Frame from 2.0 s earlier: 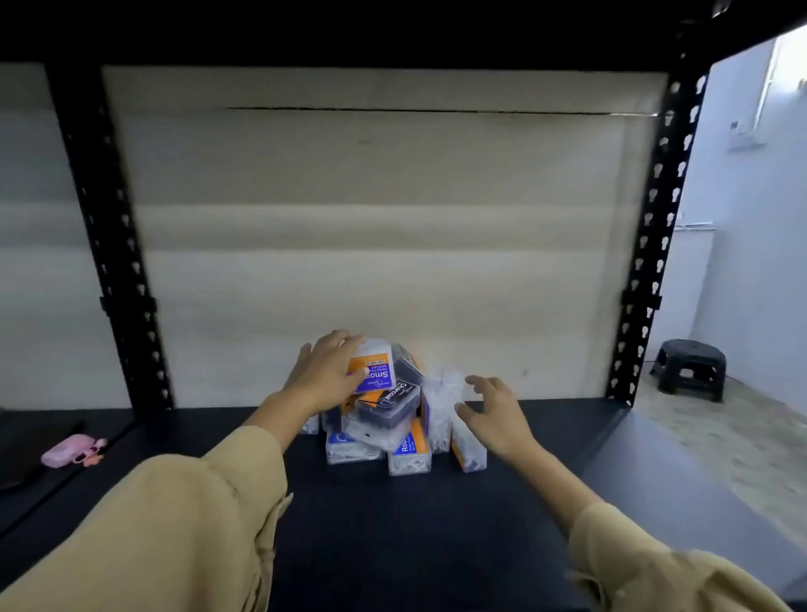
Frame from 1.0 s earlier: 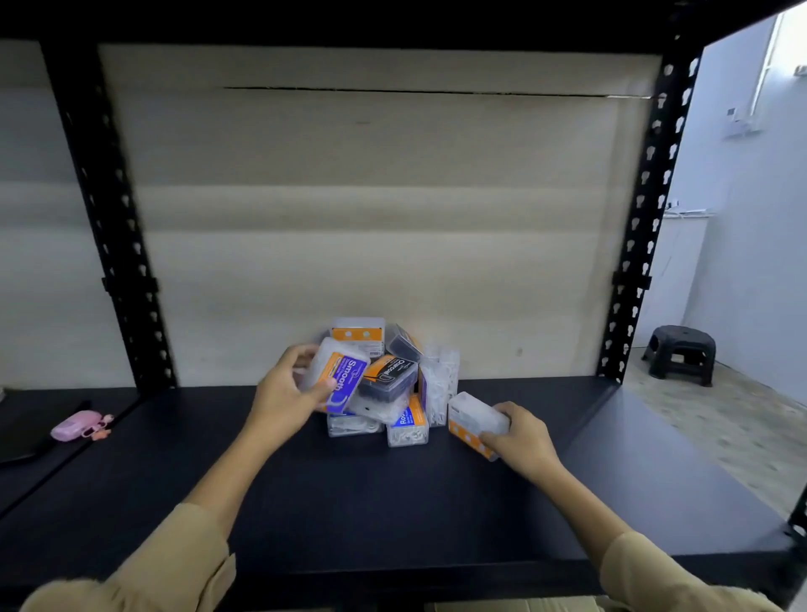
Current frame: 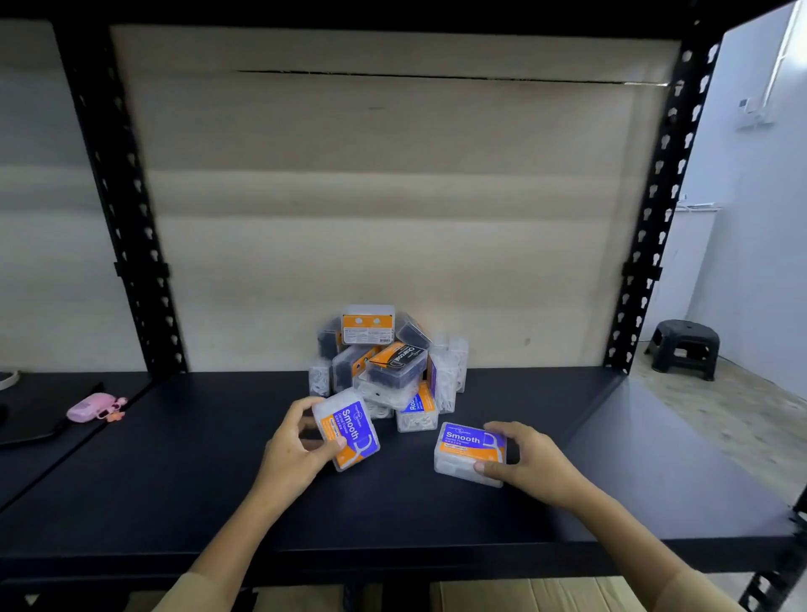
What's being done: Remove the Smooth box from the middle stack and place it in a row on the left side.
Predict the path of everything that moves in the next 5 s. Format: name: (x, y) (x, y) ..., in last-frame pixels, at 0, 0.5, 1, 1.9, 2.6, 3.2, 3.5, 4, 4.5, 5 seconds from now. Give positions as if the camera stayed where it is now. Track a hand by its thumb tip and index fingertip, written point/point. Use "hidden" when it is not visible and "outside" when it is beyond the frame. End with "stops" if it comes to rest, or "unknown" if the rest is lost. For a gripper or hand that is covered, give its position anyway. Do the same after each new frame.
Smooth floss pick box: (345, 429) (313, 441) (272, 443) (257, 417) stops
Smooth floss pick box: (470, 453) (459, 455) (393, 458) (242, 454) stops
Charcoal floss pick box: (397, 362) (397, 362) (397, 362) (397, 362) (397, 362) (397, 363) (372, 377) (374, 455) (390, 471) (392, 478)
Round floss pick box: (417, 408) (417, 408) (417, 408) (417, 408) (417, 408) (415, 402) (424, 404) (466, 440) (459, 464) (470, 470)
left hand: (345, 443)/(332, 406) (312, 459)/(305, 420) (255, 453)/(255, 416) (216, 430)/(244, 412) (356, 389)/(357, 363) (403, 378)/(380, 355) (371, 385)/(345, 361) (368, 472)/(351, 425) (374, 493)/(384, 431) (377, 449)/(392, 442)
right hand: (474, 464)/(482, 419) (459, 471)/(459, 418) (388, 465)/(387, 419) (269, 449)/(282, 413) (418, 410)/(432, 389) (395, 416)/(434, 393) (410, 417)/(444, 392) (471, 464)/(485, 437) (472, 463)/(468, 437) (481, 455)/(473, 440)

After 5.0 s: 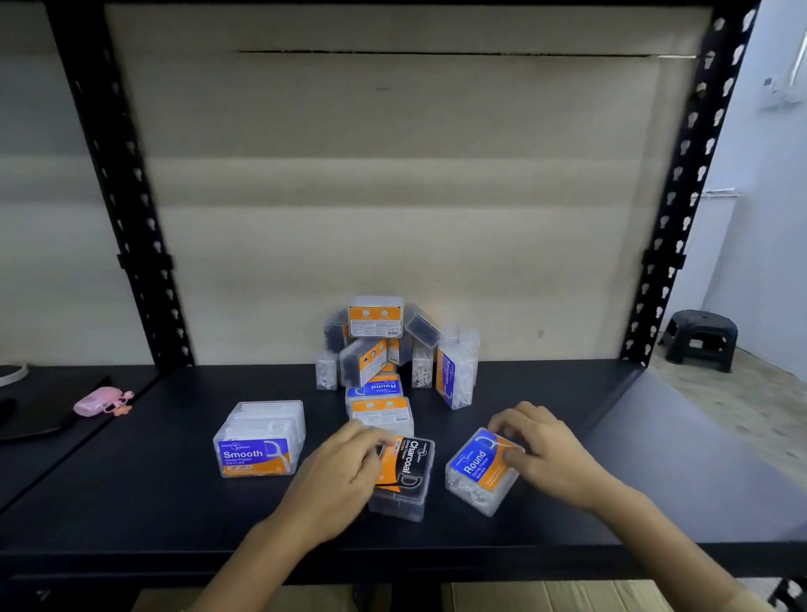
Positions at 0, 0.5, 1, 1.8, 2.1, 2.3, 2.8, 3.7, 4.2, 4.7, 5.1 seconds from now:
Charcoal floss pick box: (402, 476) (408, 486) (393, 462) (400, 465) stops
Round floss pick box: (484, 469) (498, 481) (507, 459) (551, 452) stops
Round floss pick box: (381, 415) (381, 415) (381, 415) (381, 415) (381, 415) (389, 412) (386, 412) (388, 406) (396, 392) stops
Smooth floss pick box: (454, 376) (454, 376) (454, 376) (454, 376) (454, 376) (454, 376) (453, 377) (482, 394) (488, 410) (489, 410) (484, 413)
left hand: (386, 447)/(401, 439) (413, 490)/(420, 424) (420, 504)/(402, 403) (389, 470)/(402, 439) (372, 399)/(383, 392) (375, 419)/(387, 394) (379, 436)/(386, 395) (383, 405)/(384, 380) (387, 405)/(384, 380) (385, 428)/(388, 381) (381, 418)/(376, 400)
right hand: (495, 453)/(487, 437) (520, 501)/(480, 437) (516, 496)/(514, 434) (567, 465)/(549, 426) (534, 409)/(533, 390) (471, 375)/(474, 355) (464, 373)/(465, 352) (476, 382)/(482, 354) (474, 402)/(459, 374) (496, 403)/(481, 382) (497, 407)/(479, 387)

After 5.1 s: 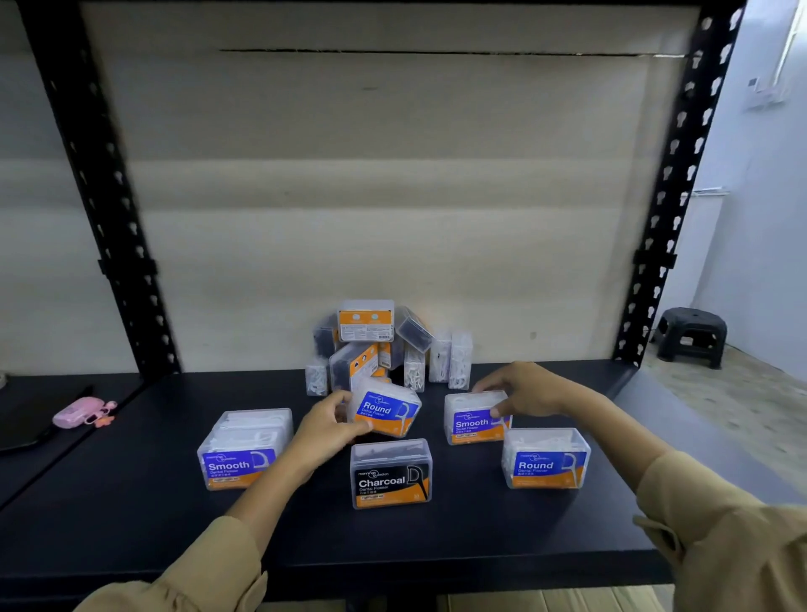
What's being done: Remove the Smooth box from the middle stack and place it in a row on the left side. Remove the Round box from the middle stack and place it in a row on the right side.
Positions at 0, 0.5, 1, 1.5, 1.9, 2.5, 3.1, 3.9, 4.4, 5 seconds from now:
Round floss pick box: (385, 408) (406, 414) (433, 408) (458, 402) (506, 410) (511, 412) (527, 417) (537, 423) (528, 426) (528, 426)
Smooth floss pick box: (477, 418) (453, 430) (452, 429) (442, 429) (358, 423) (309, 410) (272, 401) (260, 400) (247, 397) (247, 397)
left hand: (372, 425)/(367, 406) (394, 406)/(392, 373) (440, 428)/(438, 401) (424, 424)/(424, 401) (336, 417)/(349, 395) (289, 396)/(309, 387) (253, 393)/(268, 383) (261, 393)/(269, 406) (344, 324)/(343, 297) (365, 318)/(371, 294)
right hand: (490, 411)/(472, 391) (450, 383)/(442, 377) (431, 401)/(409, 399) (471, 391)/(455, 384) (525, 400)/(506, 392) (539, 404)/(510, 391) (555, 411)/(527, 397) (552, 421)/(534, 415) (462, 343)/(460, 338) (402, 341)/(415, 310)

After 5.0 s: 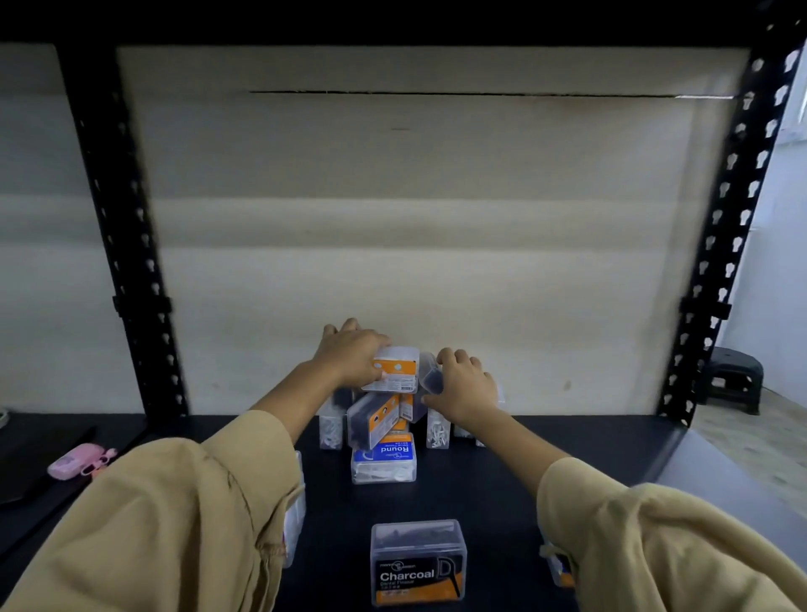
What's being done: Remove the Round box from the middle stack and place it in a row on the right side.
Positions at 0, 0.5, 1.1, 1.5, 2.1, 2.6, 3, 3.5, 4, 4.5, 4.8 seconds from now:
Round floss pick box: (392, 370) (396, 378) (396, 460) (395, 499) (403, 504) (390, 501) stops
Charcoal floss pick box: (431, 375) (450, 371) (486, 462) (483, 479) (486, 484) (486, 484) (489, 479) (496, 490) (488, 484) (487, 484) (473, 461)
left hand: (386, 367)/(393, 340) (386, 378)/(395, 349) (383, 467)/(395, 429) (387, 503)/(400, 463) (415, 467)/(391, 449) (395, 475)/(409, 447) (390, 472)/(410, 446) (389, 472)/(409, 445) (389, 471)/(410, 444) (388, 472)/(409, 446) (376, 474)/(393, 448)
right hand: (426, 393)/(441, 358) (442, 373)/(463, 370) (497, 458)/(500, 436) (503, 488)/(503, 462) (493, 483)/(485, 449) (495, 481)/(486, 448) (500, 456)/(497, 454) (484, 512)/(479, 457) (479, 469)/(484, 453) (457, 470)/(447, 448) (492, 450)/(494, 432)

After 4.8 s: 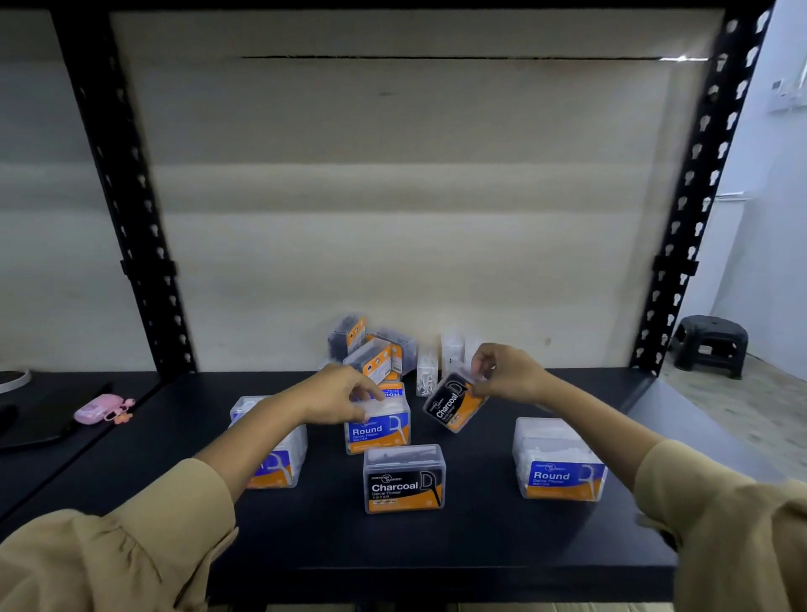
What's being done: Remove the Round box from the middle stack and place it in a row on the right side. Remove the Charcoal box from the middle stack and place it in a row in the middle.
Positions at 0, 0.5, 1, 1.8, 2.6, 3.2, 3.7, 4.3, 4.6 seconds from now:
Round floss pick box: (377, 425) (383, 424) (407, 412) (522, 409) (554, 422) (529, 419) stops
Charcoal floss pick box: (455, 399) (460, 432) (433, 434) (381, 437) (401, 443) stops
Charcoal floss pick box: (369, 357) (369, 357) (369, 357) (369, 357) (369, 357) (369, 357) (374, 362) (368, 372) (367, 376)
Charcoal floss pick box: (397, 350) (397, 350) (397, 350) (397, 350) (397, 350) (397, 350) (399, 348) (390, 345) (436, 352)
left hand: (369, 411)/(385, 391) (375, 410)/(386, 390) (412, 398)/(420, 388) (374, 429)/(393, 416) (394, 436)/(420, 426) (394, 382)/(405, 376) (376, 356)/(355, 360) (362, 368)/(352, 367) (356, 384)/(353, 366)
right hand: (473, 390)/(474, 374) (494, 434)/(458, 409) (467, 390)/(443, 388) (544, 397)/(518, 392) (569, 417)/(542, 415) (542, 389)/(526, 389) (414, 349)/(416, 335) (405, 342)/(415, 343) (450, 357)/(457, 343)

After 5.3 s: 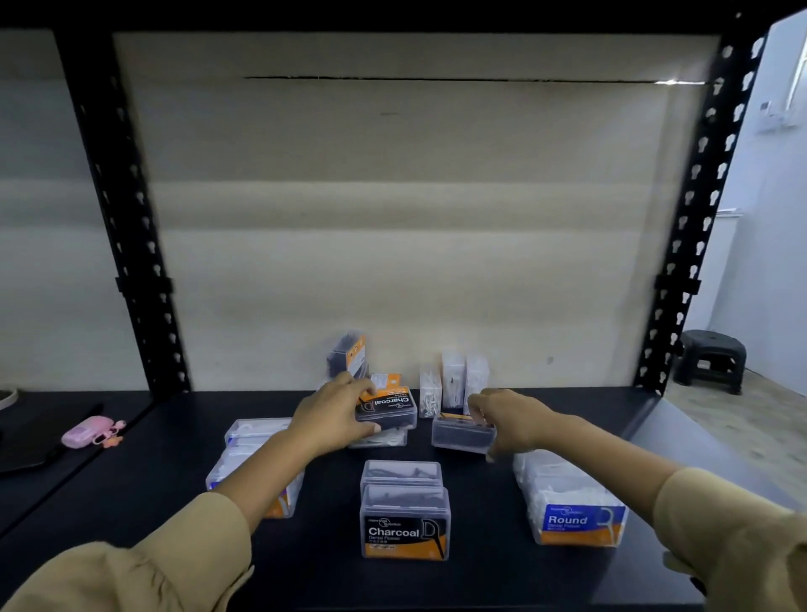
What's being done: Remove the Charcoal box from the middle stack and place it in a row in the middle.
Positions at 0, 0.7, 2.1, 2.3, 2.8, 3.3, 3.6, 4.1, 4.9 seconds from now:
Charcoal floss pick box: (386, 406) (388, 418) (386, 433) (383, 437) (381, 452) (390, 450) (391, 450) (394, 449) (414, 457)
Charcoal floss pick box: (464, 433) (467, 440) (461, 443) (463, 441) (464, 432) (459, 447) (456, 448) (463, 444) (420, 435)
left hand: (381, 423)/(377, 389) (382, 432)/(379, 379) (407, 435)/(404, 398) (392, 437)/(400, 394) (396, 446)/(412, 415) (406, 447)/(426, 421) (406, 448)/(426, 422) (391, 433)/(400, 430) (387, 443)/(382, 439)
right hand: (485, 457)/(482, 422) (469, 451)/(467, 414) (452, 436)/(463, 428) (459, 435)/(464, 426) (467, 404)/(483, 418) (483, 408)/(468, 410) (472, 473)/(447, 426) (464, 412)/(475, 433) (422, 420)/(424, 440)

